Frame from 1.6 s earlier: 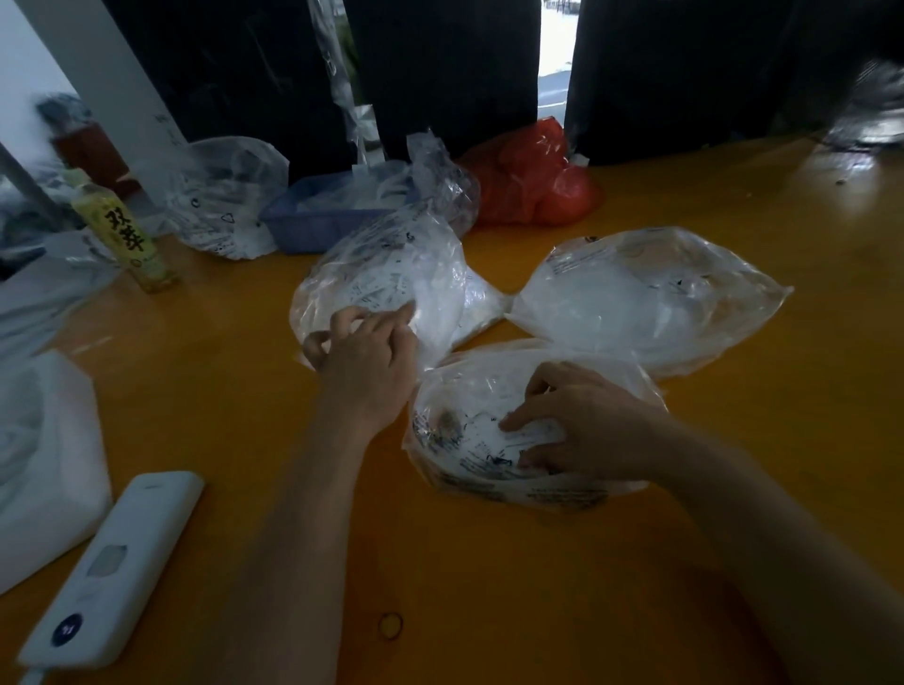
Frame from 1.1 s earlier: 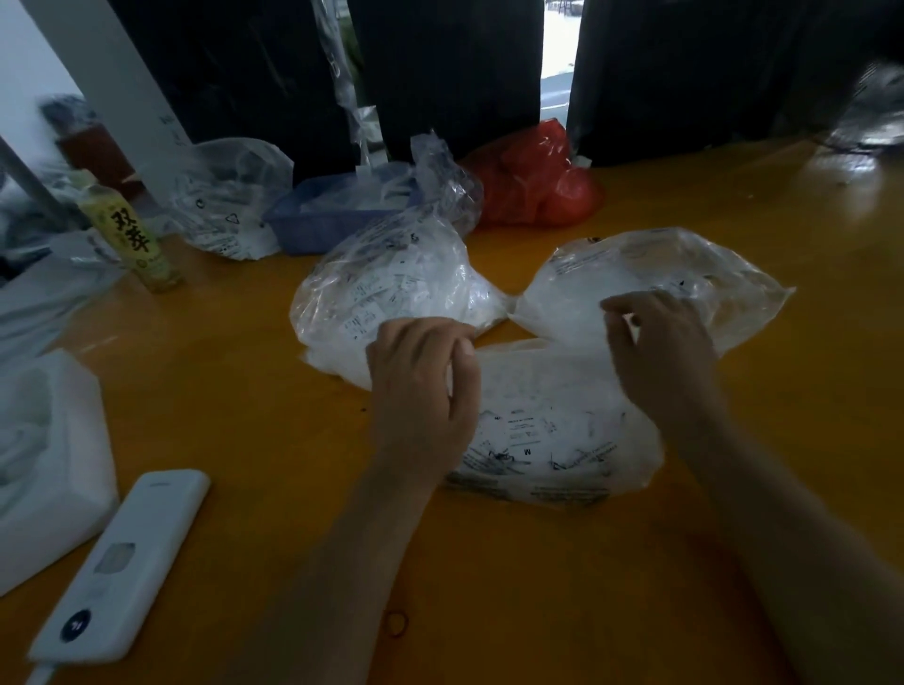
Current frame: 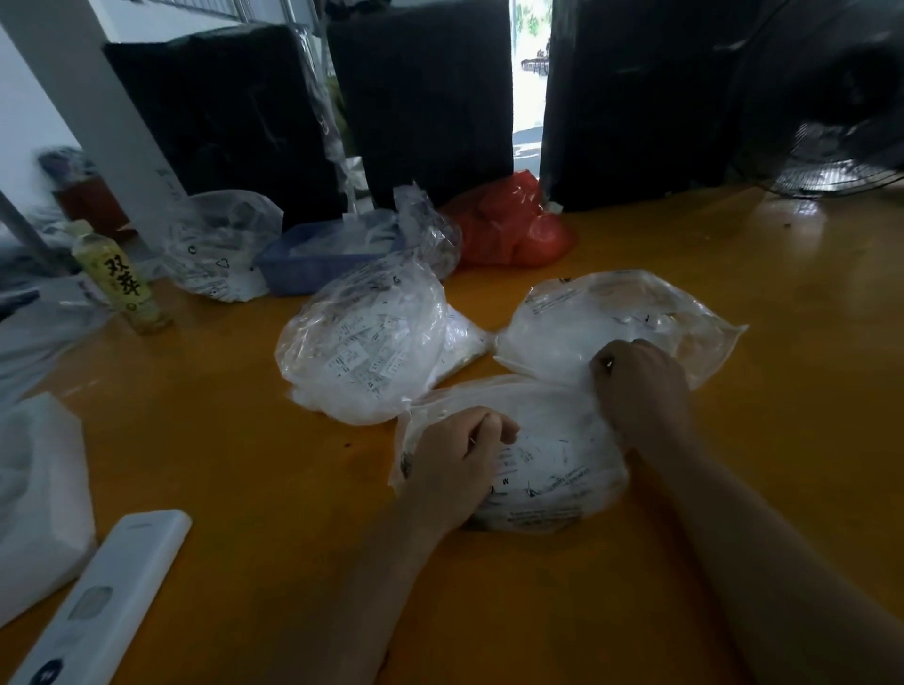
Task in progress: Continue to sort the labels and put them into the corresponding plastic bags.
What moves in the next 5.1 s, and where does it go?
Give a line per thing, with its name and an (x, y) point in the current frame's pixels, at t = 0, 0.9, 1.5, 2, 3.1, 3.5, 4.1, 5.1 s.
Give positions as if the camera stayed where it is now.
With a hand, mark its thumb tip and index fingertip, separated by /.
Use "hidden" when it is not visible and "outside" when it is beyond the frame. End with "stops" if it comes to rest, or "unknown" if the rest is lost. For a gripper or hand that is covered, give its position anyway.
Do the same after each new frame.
small clear plastic sleeve: hidden (505, 395) (483, 402) (474, 393) (476, 401) (481, 405) stops
left hand: (488, 411)/(516, 427) (504, 399)/(505, 392) (496, 402)/(492, 393) (469, 402)/(472, 385) (477, 401)/(478, 388) (478, 409)/(479, 393) (486, 399)/(480, 386) (497, 406)/(489, 390)
right hand: (605, 355)/(599, 357) (513, 374)/(513, 376) (499, 402)/(494, 396) (504, 488)/(485, 454) (541, 372)/(539, 349) (537, 368)/(538, 349) (524, 383)/(524, 359) (525, 375)/(525, 355)

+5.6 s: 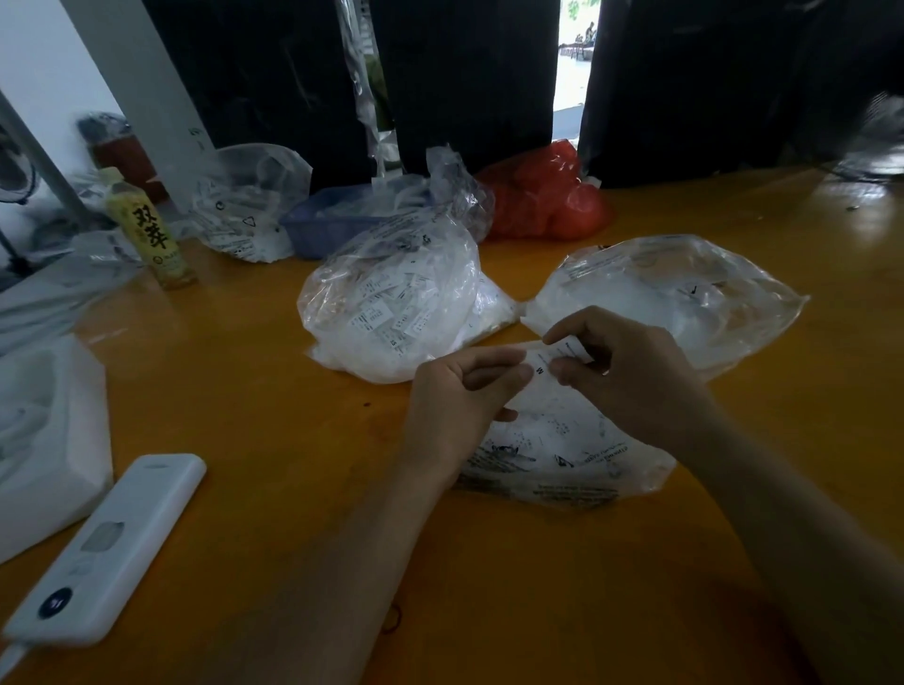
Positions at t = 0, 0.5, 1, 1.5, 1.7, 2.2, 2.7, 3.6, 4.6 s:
small clear plastic sleeve: (520, 380) (511, 391) (441, 276) hidden hidden hidden hidden hidden hidden
white printed label: (552, 360) (513, 392) (443, 276) hidden hidden hidden hidden hidden hidden
small clear plastic sleeve: hidden hidden hidden hidden hidden (539, 312) (493, 359) (501, 361) (501, 358)
left hand: (525, 369)/(524, 352) (515, 355)/(509, 343) (430, 294)/(423, 252) (402, 318)/(425, 278) (372, 302)/(391, 262) (532, 338)/(508, 317) (487, 348)/(494, 341) (506, 362)/(506, 345) (497, 357)/(495, 340)
right hand: (550, 363)/(547, 335) (534, 366)/(535, 355) (590, 316)/(583, 306) (651, 342)/(648, 335) (675, 333)/(660, 348) (569, 316)/(568, 337) (622, 288)/(630, 315) (544, 407)/(551, 390) (595, 322)/(599, 310)

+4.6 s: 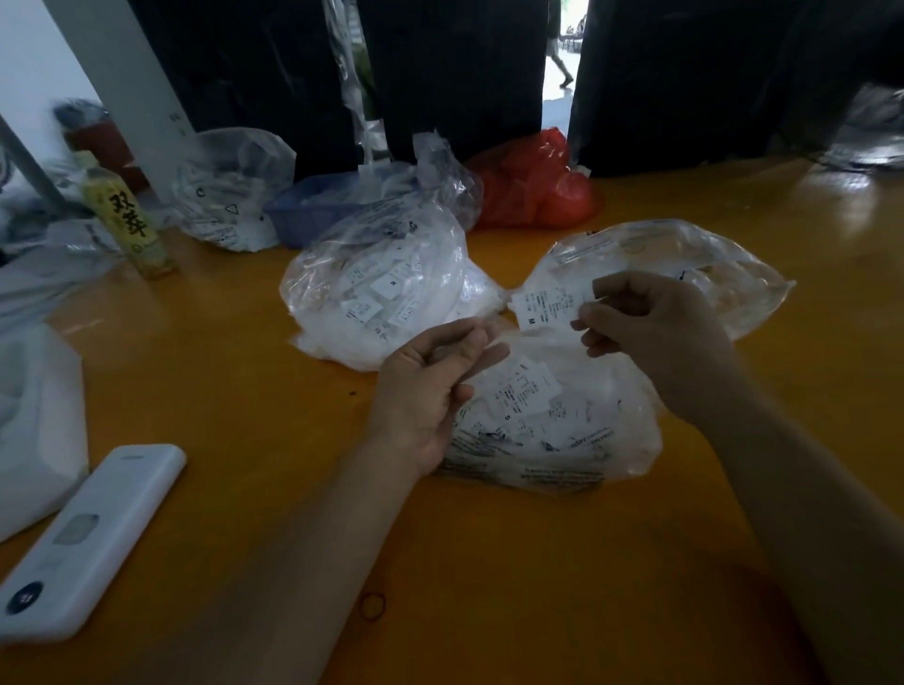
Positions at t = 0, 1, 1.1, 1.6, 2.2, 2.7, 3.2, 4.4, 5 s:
small clear plastic sleeve: (487, 343) (483, 338) (484, 339) (480, 340) (489, 361) (492, 360) (370, 265) hidden hidden
white printed label: (548, 306) (527, 315) (526, 317) (527, 319) (516, 340) (495, 357) (371, 265) hidden hidden
small clear plastic sleeve: hidden hidden hidden hidden hidden hidden hidden (512, 335) (484, 333)
left hand: (483, 341)/(481, 325) (482, 332)/(484, 325) (479, 331)/(483, 326) (471, 330)/(477, 326) (490, 337)/(486, 328) (493, 337)/(488, 327) (356, 282)/(363, 260) (516, 335)/(525, 331) (481, 333)/(467, 335)
right hand: (583, 307)/(586, 294) (559, 314)/(559, 309) (559, 316)/(559, 310) (558, 320)/(559, 313) (548, 327)/(547, 314) (513, 347)/(512, 335) (636, 285)/(630, 270) (545, 324)/(528, 327) (524, 338)/(528, 348)

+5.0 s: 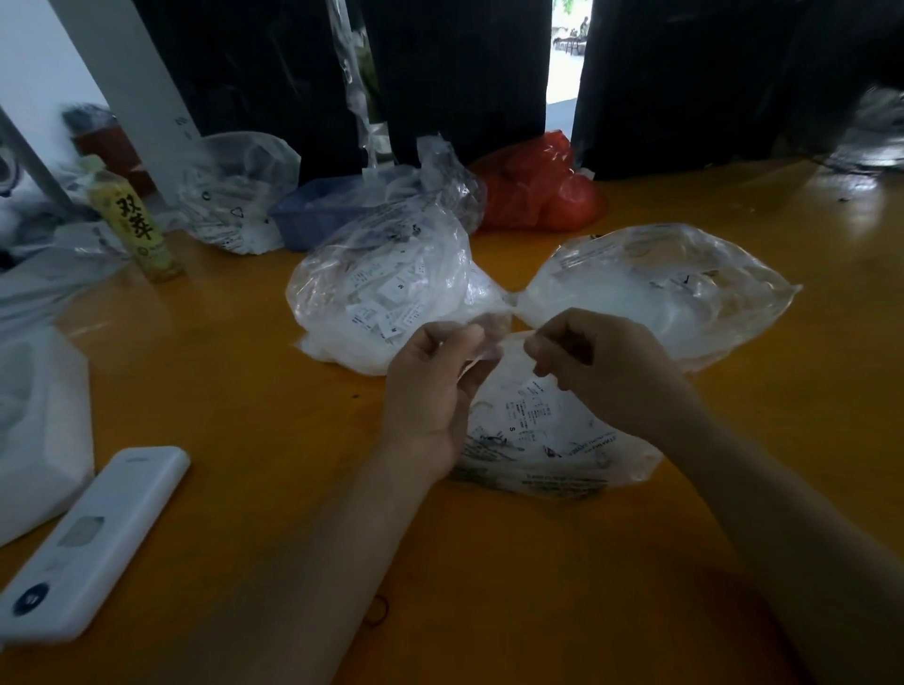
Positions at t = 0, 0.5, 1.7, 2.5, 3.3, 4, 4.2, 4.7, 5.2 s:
small clear plastic sleeve: (487, 336) (479, 347) (516, 359) (517, 361) (515, 359) (517, 362) (512, 368) (519, 369) (519, 375)
white printed label: hidden hidden (561, 316) (558, 324) (557, 322) (554, 333) (553, 335) (549, 338) (549, 345)
left hand: (484, 337)/(470, 339) (492, 350)/(492, 346) (522, 360)/(514, 344) (523, 368)/(515, 346) (511, 353)/(514, 344) (513, 353)/(516, 345) (507, 350)/(518, 358) (523, 368)/(523, 360) (511, 365)/(514, 347)
right hand: (527, 342)/(531, 352) (540, 355)/(545, 353) (564, 313)/(556, 295) (560, 317)/(549, 302) (561, 315)/(549, 301) (561, 324)/(544, 317) (560, 326)/(544, 319) (550, 332)/(542, 308) (549, 342)/(536, 321)

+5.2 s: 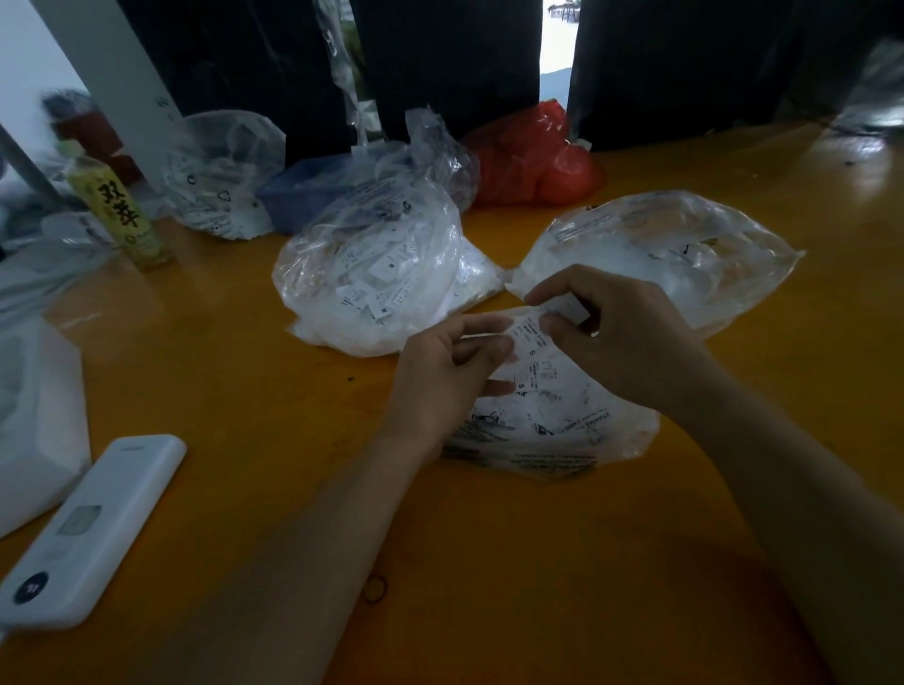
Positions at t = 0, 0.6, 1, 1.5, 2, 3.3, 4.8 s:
small clear plastic sleeve: (514, 352) (512, 351) (501, 347) (429, 260) hidden hidden hidden
white printed label: (544, 321) (525, 324) (500, 339) (430, 257) hidden hidden hidden
small clear plastic sleeve: hidden hidden hidden hidden hidden (533, 320) (490, 322)
left hand: (505, 342)/(508, 324) (502, 329)/(503, 318) (499, 324)/(494, 310) (405, 272)/(416, 240) (370, 290)/(394, 270) (508, 329)/(515, 315) (485, 322)/(482, 314)
right hand: (544, 317)/(530, 296) (545, 296)/(545, 274) (517, 326)/(518, 310) (606, 262)/(604, 244) (662, 294)/(654, 305) (540, 289)/(529, 299) (560, 283)/(549, 274)

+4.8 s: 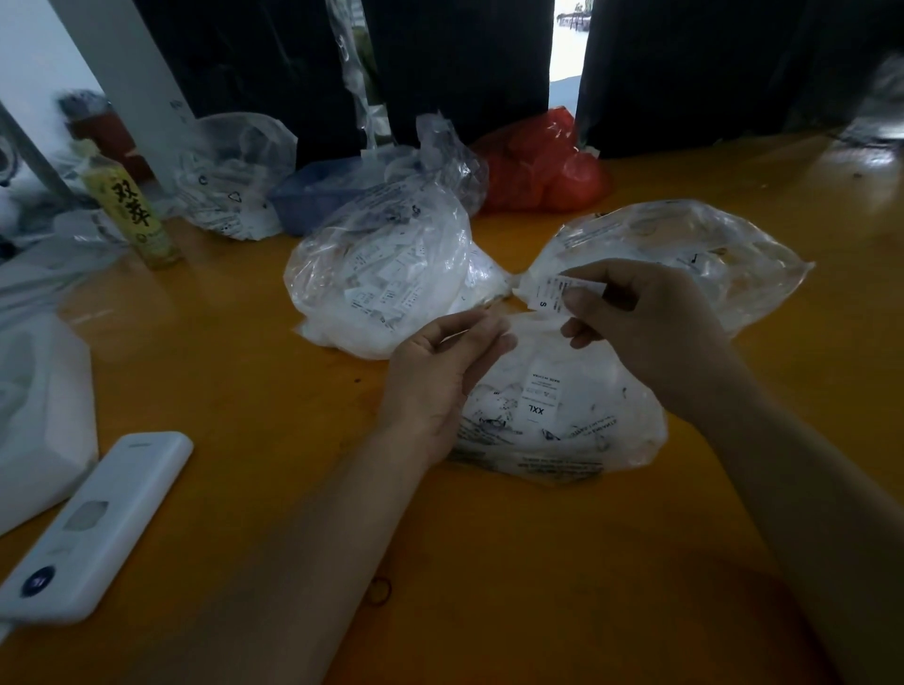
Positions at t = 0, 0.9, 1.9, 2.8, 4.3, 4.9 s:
small clear plastic sleeve: (499, 326) (515, 335) (512, 353) (375, 252) hidden hidden
white printed label: (565, 294) (554, 308) (525, 335) (377, 250) hidden hidden
small clear plastic sleeve: hidden hidden hidden hidden (520, 312) (520, 332)
left hand: (494, 326)/(491, 318) (510, 327)/(509, 317) (511, 329)/(507, 323) (363, 275)/(371, 246) (526, 294)/(521, 315) (512, 321)/(519, 327)
right hand: (570, 289)/(558, 279) (551, 307)/(559, 291) (533, 317)/(547, 304) (646, 280)/(639, 265) (548, 307)/(541, 294) (534, 308)/(541, 335)

